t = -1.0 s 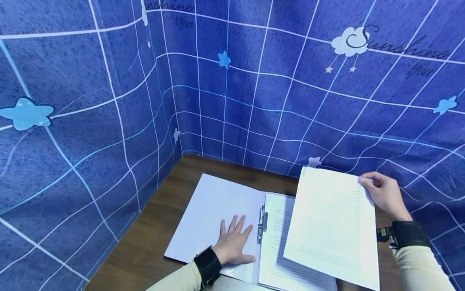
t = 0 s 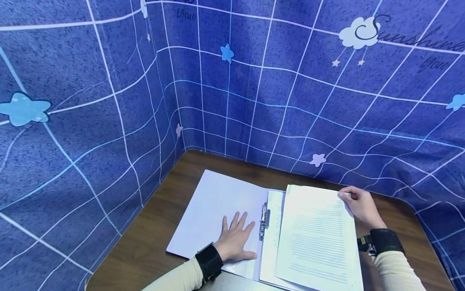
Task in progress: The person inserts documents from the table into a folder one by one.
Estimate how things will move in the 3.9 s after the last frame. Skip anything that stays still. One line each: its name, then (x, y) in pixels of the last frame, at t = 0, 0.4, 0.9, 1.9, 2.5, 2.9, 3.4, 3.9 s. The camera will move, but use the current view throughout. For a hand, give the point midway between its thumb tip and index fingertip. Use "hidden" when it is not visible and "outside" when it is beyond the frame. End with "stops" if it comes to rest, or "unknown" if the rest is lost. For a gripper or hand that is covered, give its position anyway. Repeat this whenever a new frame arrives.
white printed document: (317, 237) (308, 237) (298, 237) stops
right hand: (335, 193) (324, 194) (314, 195) (314, 201) (297, 248) (295, 253) stops

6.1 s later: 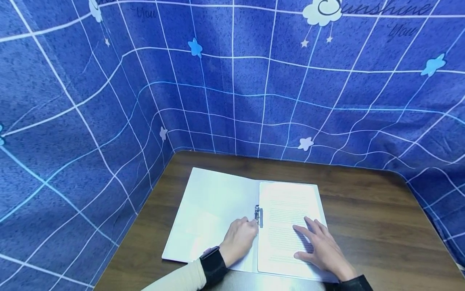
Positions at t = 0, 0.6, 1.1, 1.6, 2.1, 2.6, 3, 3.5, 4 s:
left hand: (249, 229) (251, 231) (251, 230) (251, 230) (253, 231) (243, 229) (186, 196) (181, 196) (197, 186)

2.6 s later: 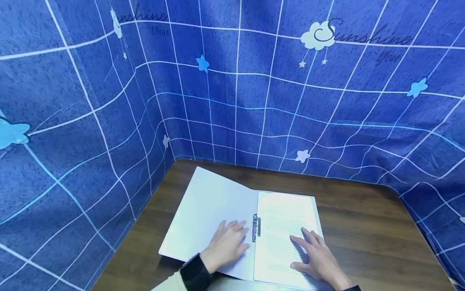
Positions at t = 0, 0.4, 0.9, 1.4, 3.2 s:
white folder with metal clip: (246, 230) (246, 230) (247, 230) (254, 228) (293, 234)
left hand: (242, 234) (188, 200) (184, 200) (200, 190) (291, 230)

